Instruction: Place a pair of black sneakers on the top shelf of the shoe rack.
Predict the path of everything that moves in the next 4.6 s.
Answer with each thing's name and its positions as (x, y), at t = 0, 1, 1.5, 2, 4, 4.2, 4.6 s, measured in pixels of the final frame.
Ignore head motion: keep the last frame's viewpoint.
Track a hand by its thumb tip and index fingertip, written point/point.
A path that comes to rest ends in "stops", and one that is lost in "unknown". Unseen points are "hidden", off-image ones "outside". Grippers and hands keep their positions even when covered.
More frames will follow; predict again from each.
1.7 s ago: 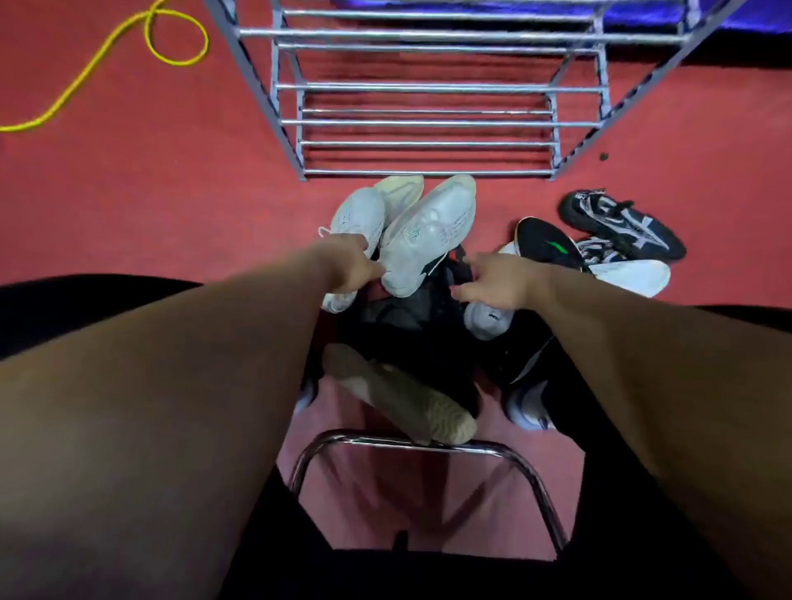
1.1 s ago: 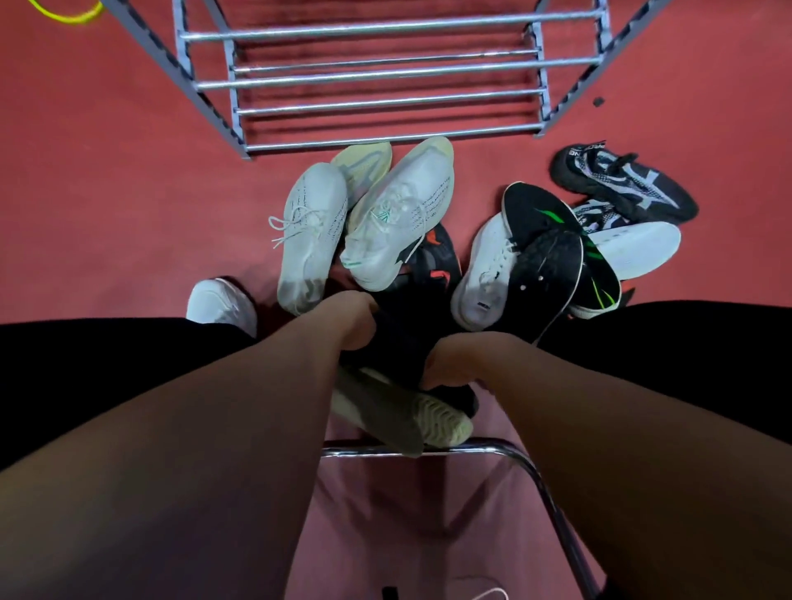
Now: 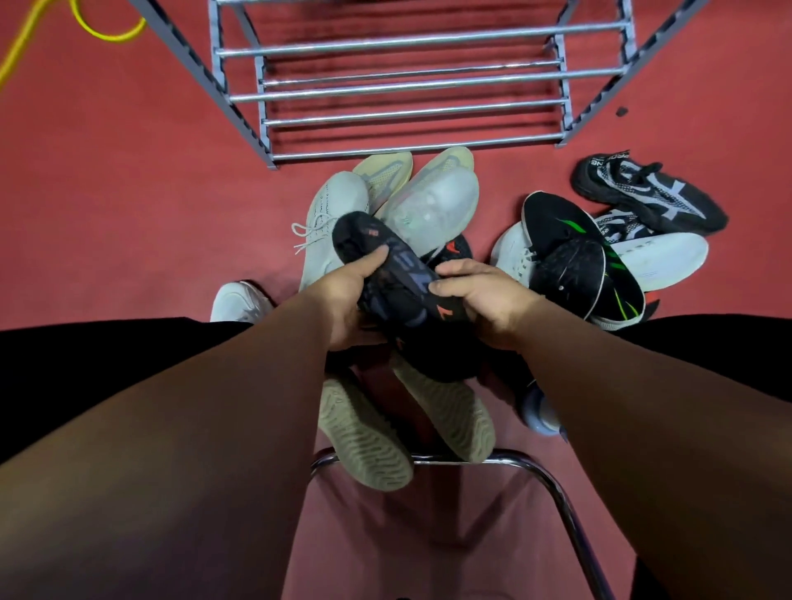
black sneaker with orange marks: (402, 291) (337, 258) (337, 258) (337, 258) hidden (368, 225) (357, 283)
black sneaker with orange marks: hidden (411, 319) (411, 319) (414, 320) (406, 258) (410, 254) (423, 228)
right hand: (430, 290)/(432, 272) (437, 329)/(444, 326) (449, 326)/(450, 328) (452, 316)/(454, 315) (454, 235)/(467, 235) (458, 234)/(467, 236) (482, 204)/(479, 214)

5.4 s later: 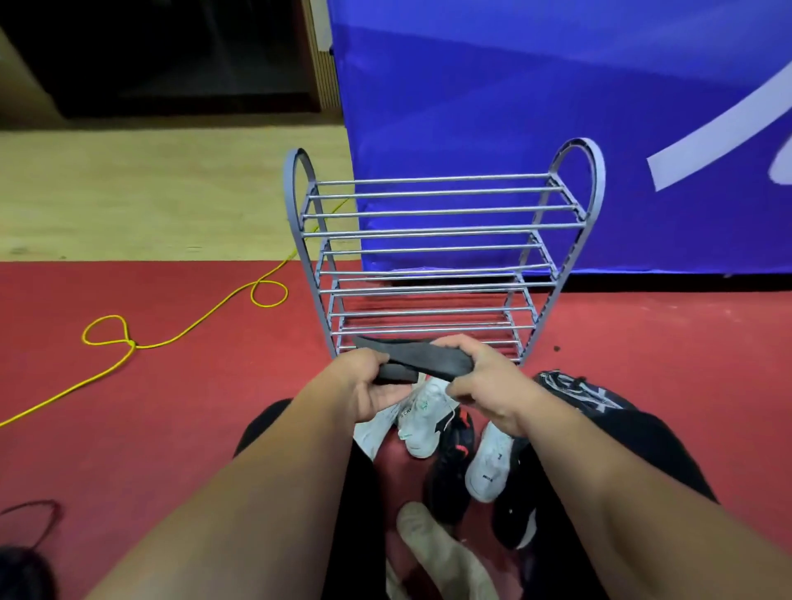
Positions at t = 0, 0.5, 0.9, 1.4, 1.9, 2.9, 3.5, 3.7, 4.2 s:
black sneaker with orange marks: (394, 371) (400, 338) (386, 293) (376, 260) (340, 236) (345, 208) (337, 206) (339, 206) (344, 205)
black sneaker with orange marks: (418, 356) (423, 321) (433, 307) (430, 276) (440, 234) (399, 192) (399, 194) (401, 196) (394, 196)
left hand: (387, 361)/(401, 366) (409, 344)/(421, 341) (395, 331)/(396, 314) (382, 311)/(381, 291) (340, 280)/(335, 263) (362, 225)/(347, 219) (354, 216)/(317, 208) (364, 235)/(334, 208) (358, 240)/(330, 207)
right hand: (449, 398)/(428, 352) (455, 344)/(477, 311) (429, 362)/(427, 351) (426, 353)/(431, 323) (435, 310)/(443, 282) (388, 222)/(405, 198) (396, 221)/(411, 197) (391, 221)/(419, 201) (383, 219)/(409, 203)

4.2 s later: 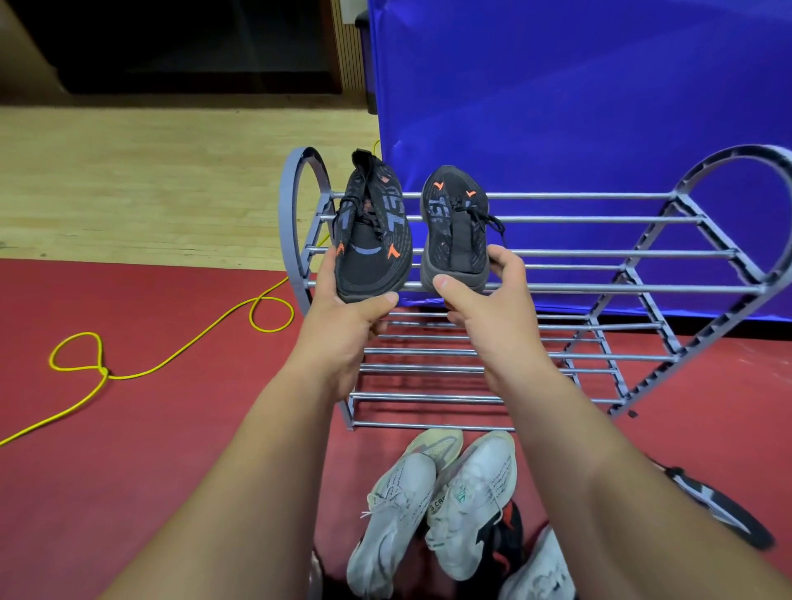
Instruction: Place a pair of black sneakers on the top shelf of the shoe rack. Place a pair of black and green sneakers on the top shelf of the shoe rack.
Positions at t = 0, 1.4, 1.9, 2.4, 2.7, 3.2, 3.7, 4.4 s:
black and green sneaker: outside outside outside outside outside outside outside (544, 577)
left hand: (394, 300)/(351, 243) (387, 342)/(355, 328) (575, 522)/(557, 478) (620, 532)/(620, 541) (619, 549)/(599, 541) outside outside (468, 576)/(476, 580)
right hand: (439, 276)/(478, 245) (554, 319)/(565, 293) outside outside outside outside outside/(565, 588) outside

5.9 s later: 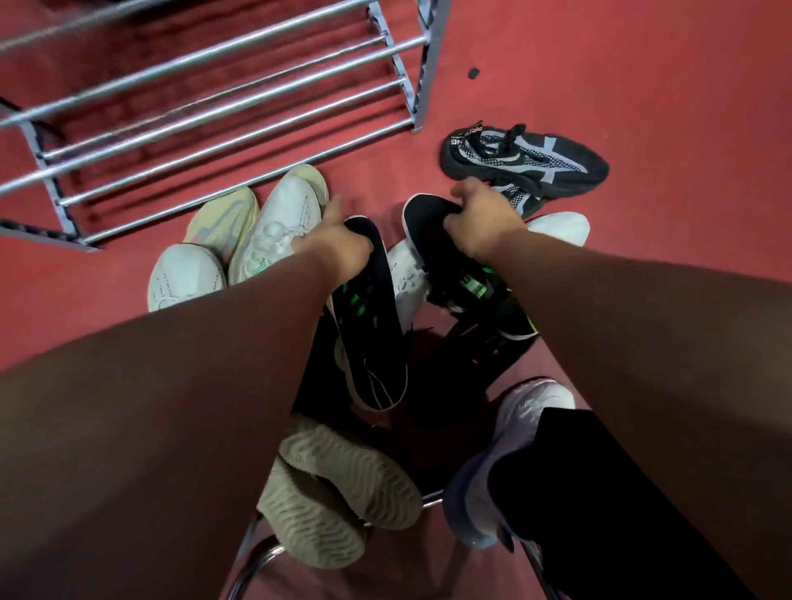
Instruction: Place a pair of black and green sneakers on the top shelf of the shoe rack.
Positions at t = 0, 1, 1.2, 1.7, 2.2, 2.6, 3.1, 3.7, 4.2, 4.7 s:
black and green sneaker: (369, 315) (291, 370) (188, 367) outside hidden hidden hidden hidden hidden hidden
black and green sneaker with green tag: (468, 270) (485, 288) (475, 269) (466, 344) (486, 237) (557, 289) hidden hidden hidden hidden
left hand: (362, 240)/(337, 198) (202, 319)/(194, 326) (61, 353)/(43, 350) unknown
right hand: (453, 218)/(453, 197) (560, 251)/(561, 253) (584, 240)/(583, 249) unknown

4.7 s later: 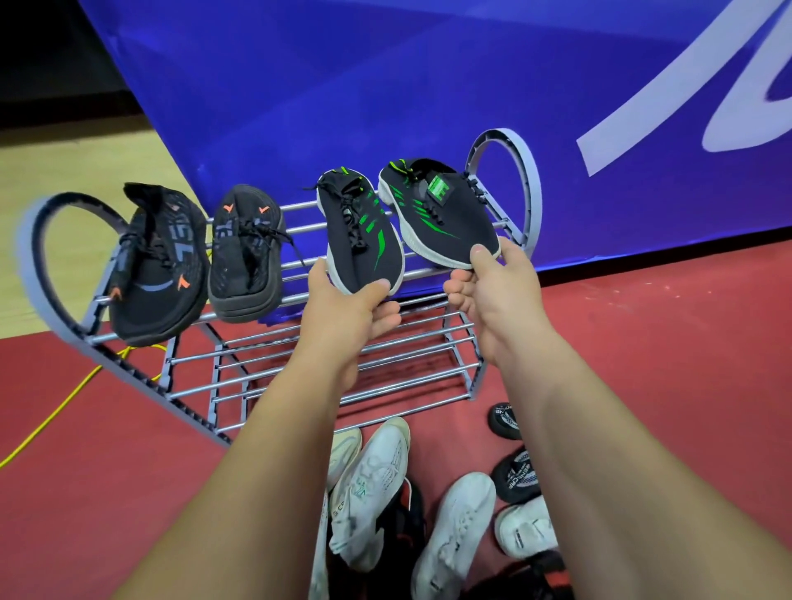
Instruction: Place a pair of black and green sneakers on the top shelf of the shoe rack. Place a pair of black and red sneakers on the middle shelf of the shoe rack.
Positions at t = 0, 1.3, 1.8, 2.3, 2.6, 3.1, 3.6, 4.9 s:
black and red sneaker: (522, 583) (522, 583) (522, 583) (522, 583) (522, 583) outside (486, 554) (347, 517)
white sneaker with black logo: (454, 538) (454, 538) (454, 538) (454, 538) (454, 538) (460, 525) (447, 526) (434, 573)
left hand: (385, 283)/(327, 252) (343, 320)/(311, 298) (449, 468)/(440, 445) (481, 453)/(486, 455) (500, 477)/(508, 480) (481, 556)/(487, 556) (437, 540)/(442, 540) (346, 545)/(342, 549)
right hand: (476, 252)/(474, 241) (513, 315)/(532, 289) (613, 404)/(613, 406) (582, 446)/(579, 444) (586, 479)/(580, 486) (541, 572)/(556, 571) (520, 507)/(520, 494) (415, 496)/(411, 493)

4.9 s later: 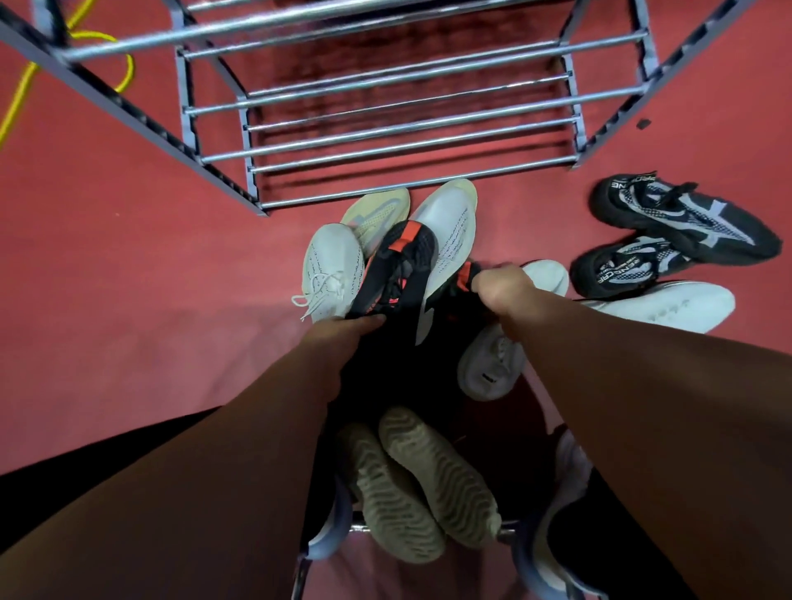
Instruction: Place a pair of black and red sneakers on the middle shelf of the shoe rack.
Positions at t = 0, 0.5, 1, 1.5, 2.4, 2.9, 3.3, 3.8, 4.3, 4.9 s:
black and red sneaker: (390, 291) (383, 297) (386, 296) (342, 315) outside outside outside outside outside outside
black and red sneaker: (453, 315) (445, 323) (489, 333) hidden hidden hidden hidden outside outside outside
left hand: (392, 323)/(386, 326) (374, 341)/(364, 351) (372, 345)/(371, 344) (259, 334)/(241, 325) outside outside outside outside outside outside
right hand: (481, 281)/(476, 276) (466, 292)/(452, 276) (514, 303)/(511, 307) outside outside outside outside outside/(691, 12) outside outside

